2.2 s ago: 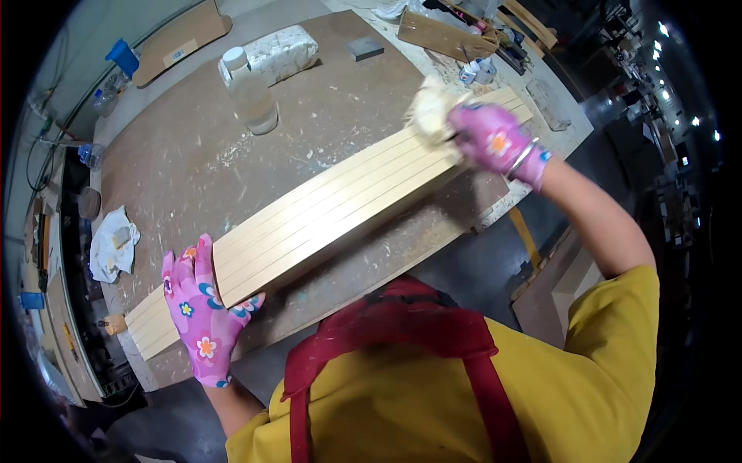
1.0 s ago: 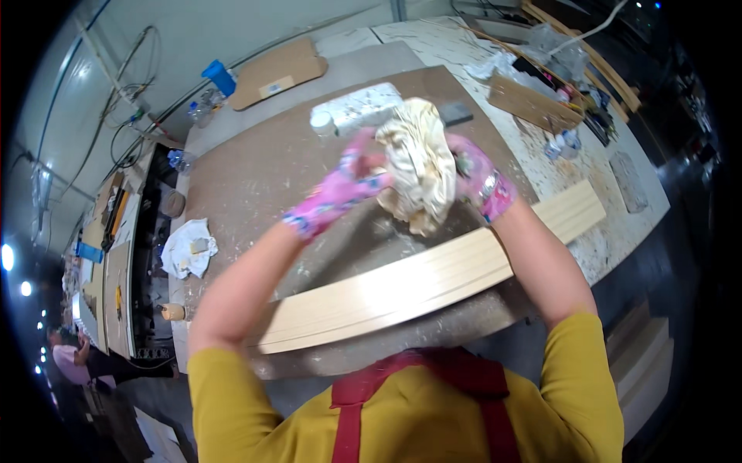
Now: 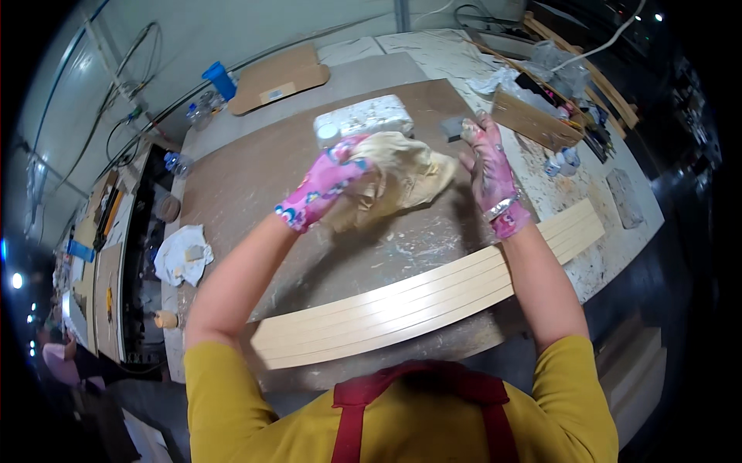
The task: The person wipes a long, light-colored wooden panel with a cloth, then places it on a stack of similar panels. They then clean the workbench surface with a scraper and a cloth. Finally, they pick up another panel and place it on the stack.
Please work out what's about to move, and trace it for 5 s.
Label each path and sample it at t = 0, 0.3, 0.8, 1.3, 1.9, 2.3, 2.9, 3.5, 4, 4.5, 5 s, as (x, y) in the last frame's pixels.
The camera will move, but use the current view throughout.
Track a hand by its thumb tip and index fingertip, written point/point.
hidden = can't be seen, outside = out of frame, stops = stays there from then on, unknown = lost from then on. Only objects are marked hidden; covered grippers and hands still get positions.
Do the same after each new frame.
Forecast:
bundle of long light wooden panels: (427, 299) (427, 299) (427, 299) (427, 299) (427, 299) (427, 299) (427, 299) (427, 299) (427, 299) (427, 299) (391, 311)
cream wiping cloth: (394, 176) (423, 170) (430, 173) (422, 168) (424, 181) (429, 178) (433, 176) (435, 184) (433, 175) (435, 174) (449, 175)
clear plastic bottle with white cap: (330, 141) (330, 141) (330, 141) (383, 170) (379, 160) (363, 117) (358, 119) (366, 119) (338, 152) (287, 151) (295, 155)
left hand: (373, 161)/(378, 142) (419, 167)/(403, 129) (319, 177)/(300, 145) (385, 192)/(370, 152) (351, 174)/(376, 138) (346, 120)/(396, 98) (369, 112)/(385, 107) (381, 123)/(401, 114) (351, 161)/(332, 127) (300, 154)/(275, 145) (321, 360)/(306, 292)
right hand: (471, 126)/(480, 112) (457, 142)/(420, 141) (442, 159)/(426, 145) (410, 157)/(431, 134) (435, 136)/(420, 135) (453, 137)/(429, 134) (465, 136)/(440, 131) (463, 139)/(439, 137) (467, 137)/(442, 137) (463, 135)/(439, 134) (472, 121)/(442, 121)

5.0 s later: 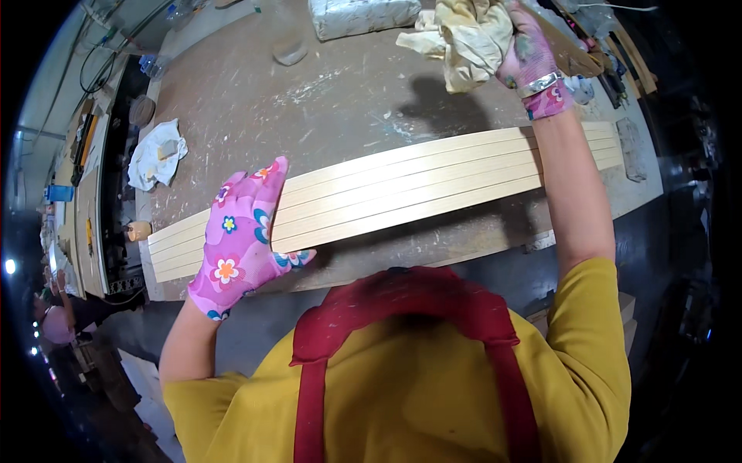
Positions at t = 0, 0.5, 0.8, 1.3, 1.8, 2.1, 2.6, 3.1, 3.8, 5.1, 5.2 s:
bundle of long light wooden panels: (388, 189) (424, 182) (417, 181) (408, 179) (433, 165) (450, 164) (445, 153) (431, 148) (448, 164) stops
cream wiping cloth: (466, 42) (579, 129) (563, 122) (512, 135) (551, 120) (627, 141) (612, 128) (585, 101) (614, 121) (610, 154) (612, 156)
left hand: (303, 251)/(286, 161) (301, 243)/(286, 160) (297, 246)/(278, 162) (306, 240)/(280, 158) (297, 247)/(272, 165) (294, 244)/(271, 158) (299, 238)/(269, 158) (301, 238)/(260, 157) (306, 247)/(268, 170) stops
right hand: outside (581, 141)/(582, 134) (572, 135)/(568, 121) (510, 160)/(504, 148) (558, 136)/(555, 126) (635, 140)/(635, 139) (620, 138)/(621, 131) (588, 114)/(591, 106) (614, 116)/(603, 117) (606, 141)/(602, 129) (615, 144)/(605, 131)

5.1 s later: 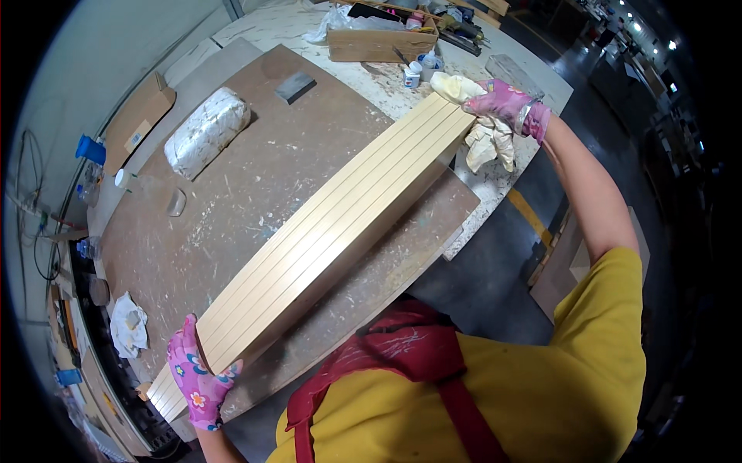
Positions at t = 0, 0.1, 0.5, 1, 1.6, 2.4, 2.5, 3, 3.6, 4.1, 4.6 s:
bundle of long light wooden panels: (315, 243) (314, 242) (314, 243) (313, 243) (316, 239) (310, 244) (308, 247) (301, 249) (263, 292) (231, 327) (209, 362)
cream wiping cloth: (478, 116) (480, 118) (480, 118) (397, 118) (476, 104) (428, 83) (375, 152) (435, 103) (420, 103) (263, 255) (212, 338)
right hand: (464, 109)/(457, 98) (472, 105)/(460, 98) (471, 107)/(462, 104) (408, 147)/(394, 121) (470, 96)/(473, 85) (442, 102)/(440, 85) (398, 159)/(394, 148) (440, 118)/(439, 112) (416, 112)/(422, 100) (288, 258)/(272, 233) (244, 349)/(217, 335)

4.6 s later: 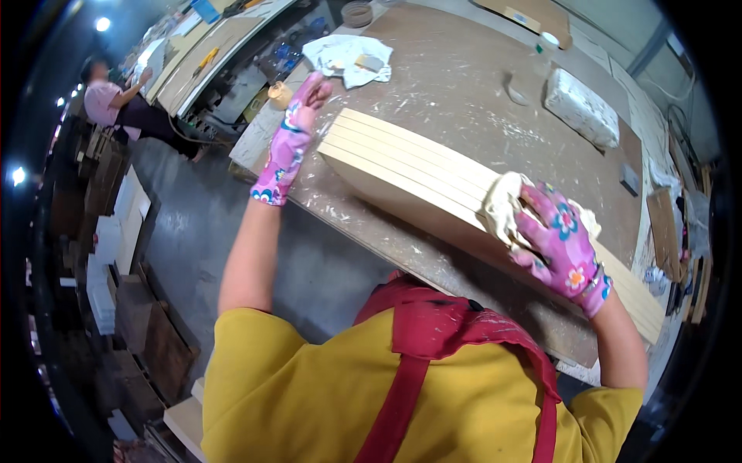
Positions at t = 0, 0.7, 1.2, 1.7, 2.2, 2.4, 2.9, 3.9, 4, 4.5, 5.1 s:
bundle of long light wooden panels: (464, 203) (456, 191) (455, 191) (453, 185) (454, 181) (454, 182) (459, 196) (540, 248) (511, 238) (574, 264) (554, 262)
cream wiping cloth: (510, 208) (397, 153) (355, 115) (350, 114) (380, 105) (366, 105) (410, 142) (475, 170) (580, 214) (664, 293) (635, 278)
left hand: (320, 115)/(326, 79) (370, 176)/(366, 121) (367, 177)/(371, 128) (369, 172)/(367, 124) (367, 166)/(368, 118) (370, 169)/(372, 122) (366, 170)/(370, 124) (314, 152)/(324, 123) (304, 147)/(311, 130) (262, 147)/(281, 134) (277, 140)/(289, 127)
right hand: (519, 252)/(517, 215) (394, 185)/(375, 147) (354, 101)/(349, 92) (342, 108)/(348, 103) (362, 108)/(369, 99) (346, 113)/(358, 104) (390, 175)/(374, 127) (475, 220)/(498, 174) (580, 254)/(578, 242) (678, 300)/(678, 291) (636, 333)/(634, 318)

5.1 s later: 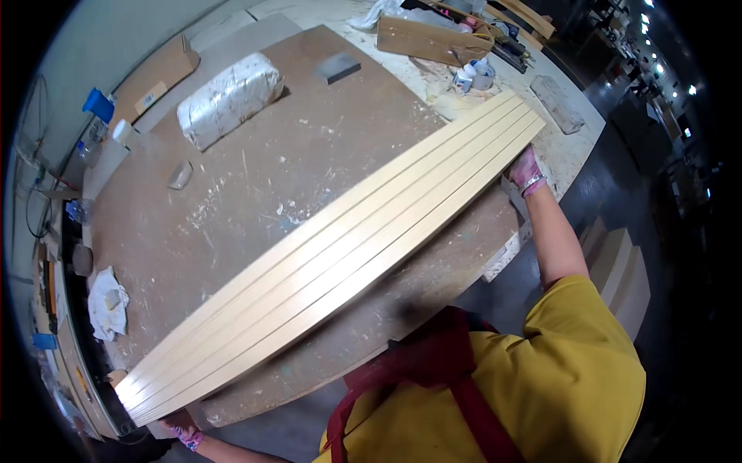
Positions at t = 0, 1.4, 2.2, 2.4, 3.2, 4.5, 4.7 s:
bundle of long light wooden panels: (336, 257) (551, 364) (618, 290) (622, 275) (632, 228) (612, 249) (610, 257)
left hand: (150, 412)/(145, 392) (522, 121)/(499, 108) (675, 219)/(662, 222) (675, 220)/(663, 221) (658, 174)/(650, 176) (632, 223)/(625, 223) (630, 228)/(624, 228)
right hand: (516, 129)/(497, 124) (555, 431)/(552, 423) (540, 443)/(540, 431) (550, 423)/(549, 412) (599, 348)/(593, 341) (584, 317)/(577, 313) (586, 327)/(579, 323)

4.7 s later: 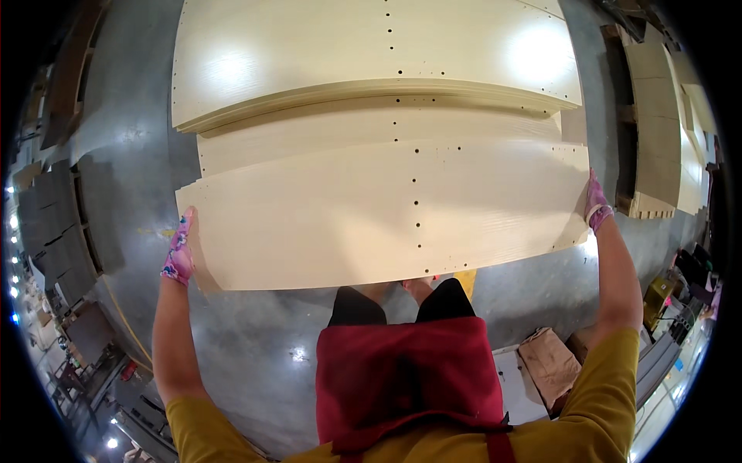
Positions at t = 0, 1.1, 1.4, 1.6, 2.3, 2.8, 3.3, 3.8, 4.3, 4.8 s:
bundle of long light wooden panels: (388, 214) (365, 176) (362, 161) (355, 151) (360, 150) (405, 149) (405, 149) (405, 149) (405, 149) hidden
left hand: (189, 211)/(209, 208) (177, 217)/(197, 209) (181, 213)/(197, 206) (184, 212)/(209, 198) (178, 216)/(198, 200) (189, 245)/(187, 236) (350, 351)/(354, 327) (307, 243)/(306, 241) (594, 342)/(591, 334) (654, 245)/(655, 238)
right hand: (588, 166)/(571, 168) (589, 194)/(579, 191) (588, 174)/(582, 173) (575, 196)/(583, 168) (561, 203)/(576, 169) (554, 230)/(553, 225) (492, 368)/(482, 362) (460, 417)/(454, 409) (576, 436)/(575, 419) (619, 419)/(617, 408)

